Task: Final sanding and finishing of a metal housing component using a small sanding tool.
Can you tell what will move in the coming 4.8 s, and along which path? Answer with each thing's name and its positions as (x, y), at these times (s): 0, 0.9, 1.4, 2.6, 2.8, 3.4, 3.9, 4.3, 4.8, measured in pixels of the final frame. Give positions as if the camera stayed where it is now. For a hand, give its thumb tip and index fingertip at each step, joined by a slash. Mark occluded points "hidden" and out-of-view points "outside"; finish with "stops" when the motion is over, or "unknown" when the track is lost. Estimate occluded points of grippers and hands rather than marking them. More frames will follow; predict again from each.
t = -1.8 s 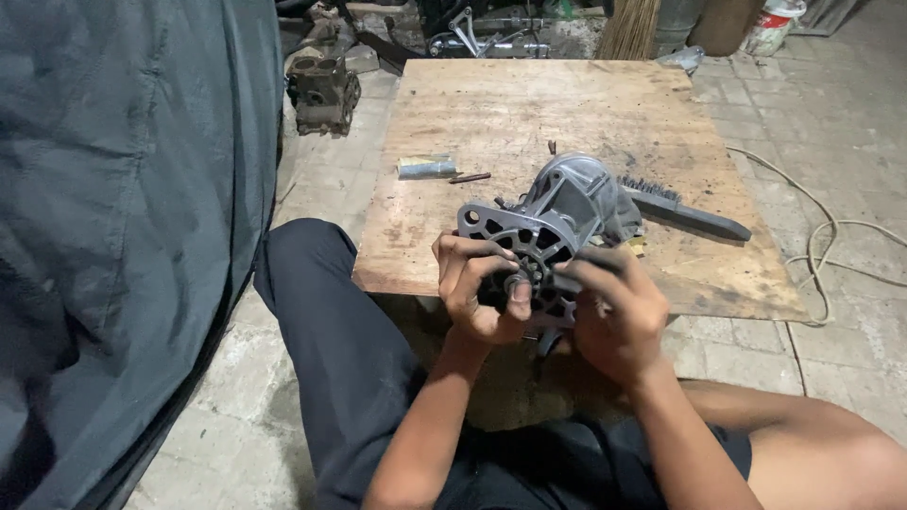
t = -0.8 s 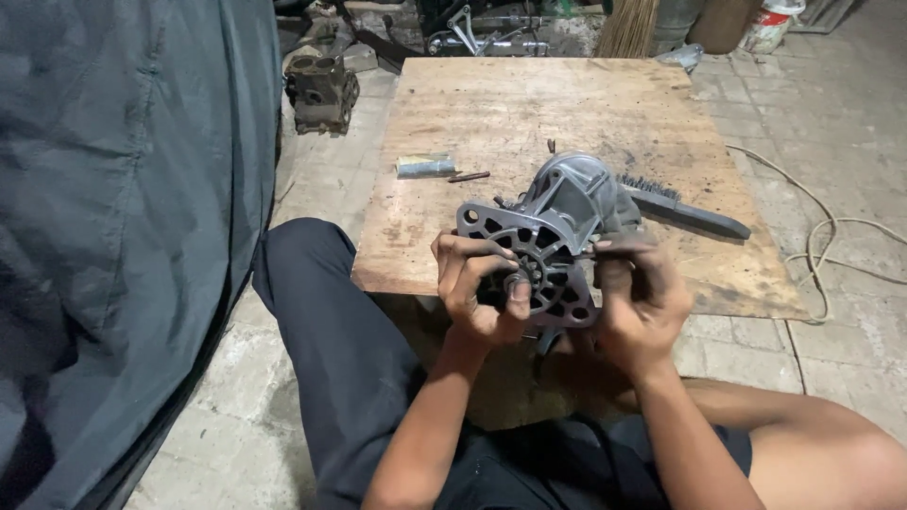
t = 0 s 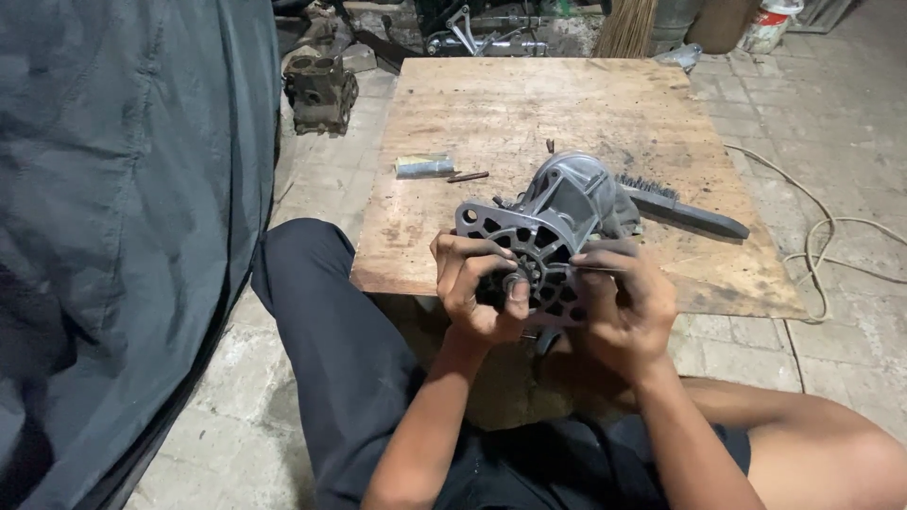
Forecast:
thin flat sanding strip: (587, 269) (595, 280) (586, 289) (615, 283) (611, 271) (614, 265) (614, 254) (605, 256) (605, 271)
right hand: (591, 266)/(576, 262) (603, 286)/(601, 302) (608, 304)/(606, 294) (616, 285)/(625, 263) (622, 267)/(637, 236) (628, 262)/(649, 236) (629, 251)/(657, 236) (614, 252)/(676, 221) (586, 275)/(600, 268)

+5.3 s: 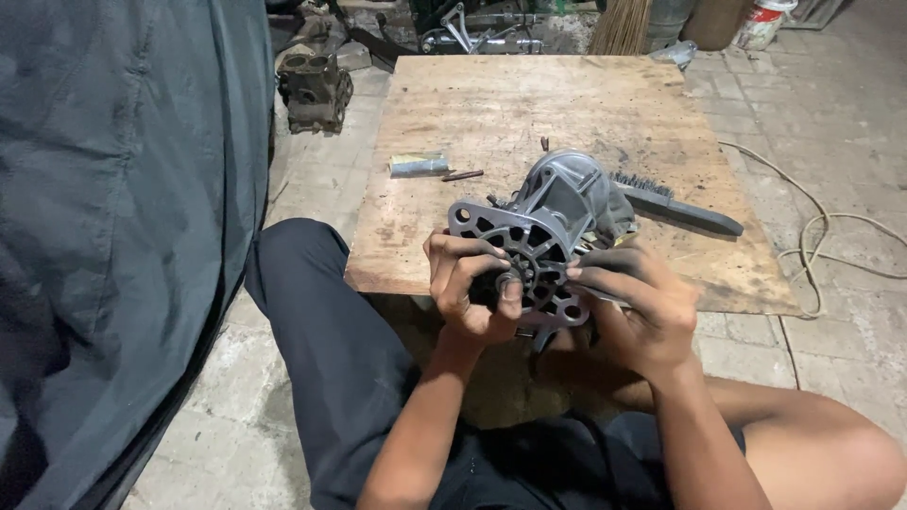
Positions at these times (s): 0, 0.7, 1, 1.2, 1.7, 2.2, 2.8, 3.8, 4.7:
thin flat sanding strip: (595, 292) (587, 284) (580, 282) (592, 260) (587, 264) (595, 269) (622, 251) (617, 264) (593, 279)
right hand: (577, 269)/(568, 278) (578, 267)/(567, 274) (561, 267)/(557, 271) (567, 259)/(570, 258) (569, 264)/(576, 259) (572, 275)/(579, 267) (607, 263)/(611, 258) (601, 282)/(620, 252) (588, 275)/(608, 266)

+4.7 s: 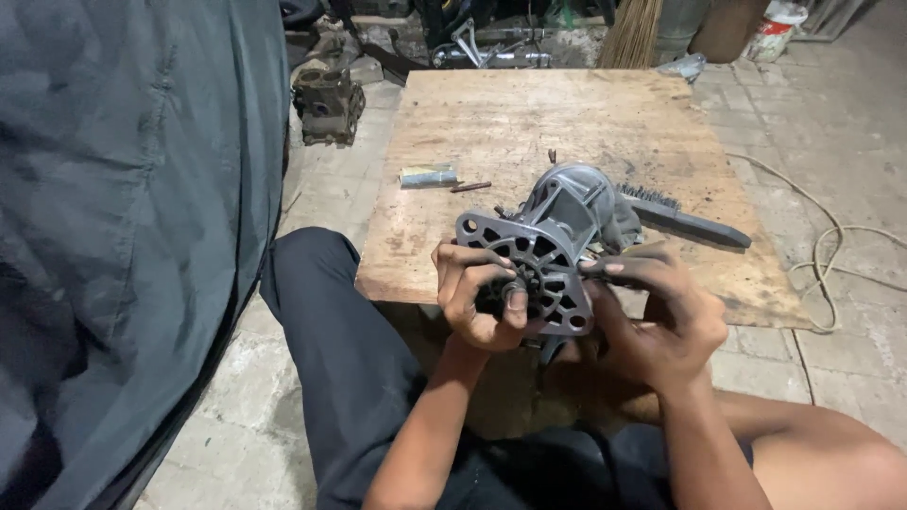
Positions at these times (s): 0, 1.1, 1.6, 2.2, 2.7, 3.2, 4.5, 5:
thin flat sanding strip: (598, 288) (603, 252) (594, 253) (603, 264) (599, 264) (601, 265) stops
right hand: (593, 283)/(613, 274) (598, 274)/(596, 251) (580, 265)/(580, 254) (609, 252)/(638, 208) (610, 254)/(617, 226) (614, 252)/(621, 232) (622, 270)/(636, 252) (624, 276)/(637, 255)

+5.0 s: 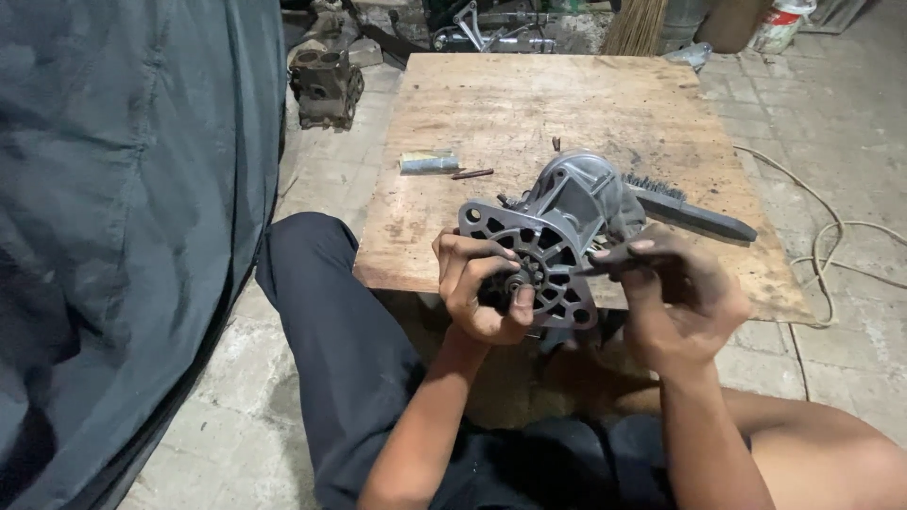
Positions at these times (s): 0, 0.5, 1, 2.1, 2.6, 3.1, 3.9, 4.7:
thin flat sanding strip: (612, 264) (616, 264) (613, 262) (599, 261) (584, 265) (575, 269) (561, 307) (592, 269)
left hand: (528, 287)/(515, 269) (529, 288)/(514, 271) (527, 286)/(514, 270) (530, 292)/(517, 278) (532, 294)/(517, 278) (528, 292)/(515, 275) (537, 296)/(519, 272) (542, 260)/(517, 237)
right hand: (631, 272)/(645, 251) (652, 266)/(658, 239) (642, 266)/(660, 231) (619, 254)/(627, 238) (585, 264)/(598, 248) (563, 264)/(556, 260) (539, 277)/(543, 290) (571, 250)/(589, 266)

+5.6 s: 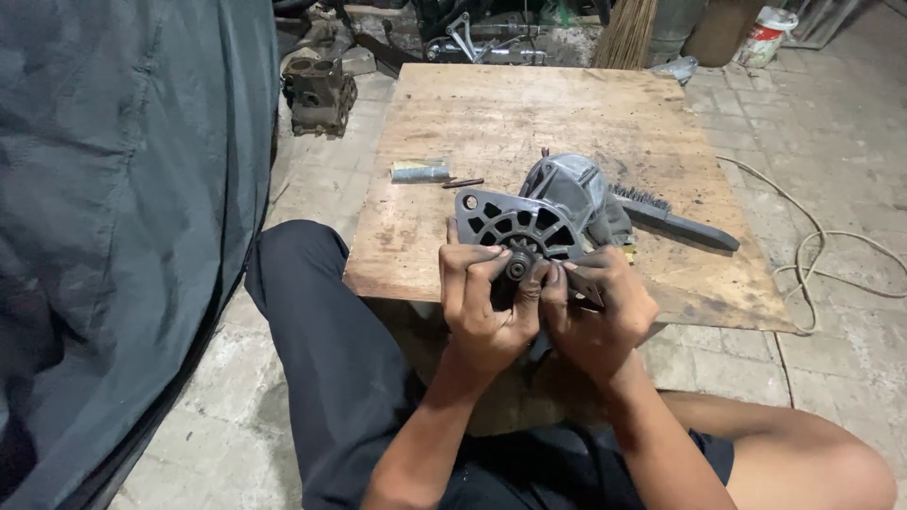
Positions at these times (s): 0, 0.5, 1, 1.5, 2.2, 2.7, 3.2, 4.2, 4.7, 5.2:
right hand: (559, 259)/(567, 277) (554, 264)/(571, 269) (580, 279)/(584, 297) (580, 284)/(589, 286) (540, 442)/(524, 375) (481, 441)/(484, 402) (624, 477)/(617, 452) unknown

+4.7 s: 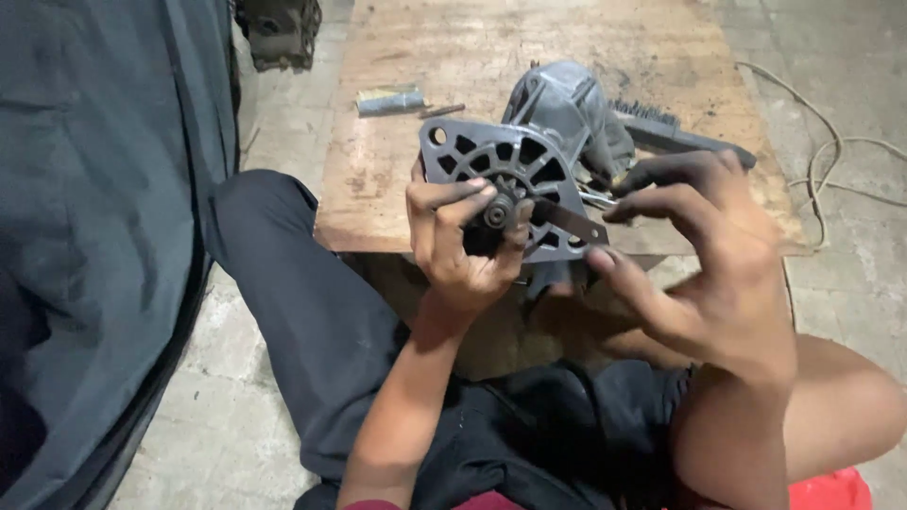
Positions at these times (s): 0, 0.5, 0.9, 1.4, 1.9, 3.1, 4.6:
gray metal starter motor housing: (523, 159) (519, 158) (520, 164) (524, 170) (526, 171) (527, 178) (530, 179)
thin flat sanding strip: (571, 222) (572, 223) (570, 221) (568, 221) (563, 227) (557, 236) (621, 208)
left hand: (529, 209)/(493, 196) (527, 205)/(491, 193) (526, 206)/(490, 193) (532, 209)/(496, 198) (531, 218)/(496, 211) (490, 248)/(486, 210) (543, 231)/(507, 210)
right hand: (604, 271)/(626, 220) (579, 243)/(597, 178) (604, 242)/(597, 207) (580, 237)/(581, 229) (581, 230)/(569, 246) (569, 229)/(572, 262) (683, 197)/(646, 215)

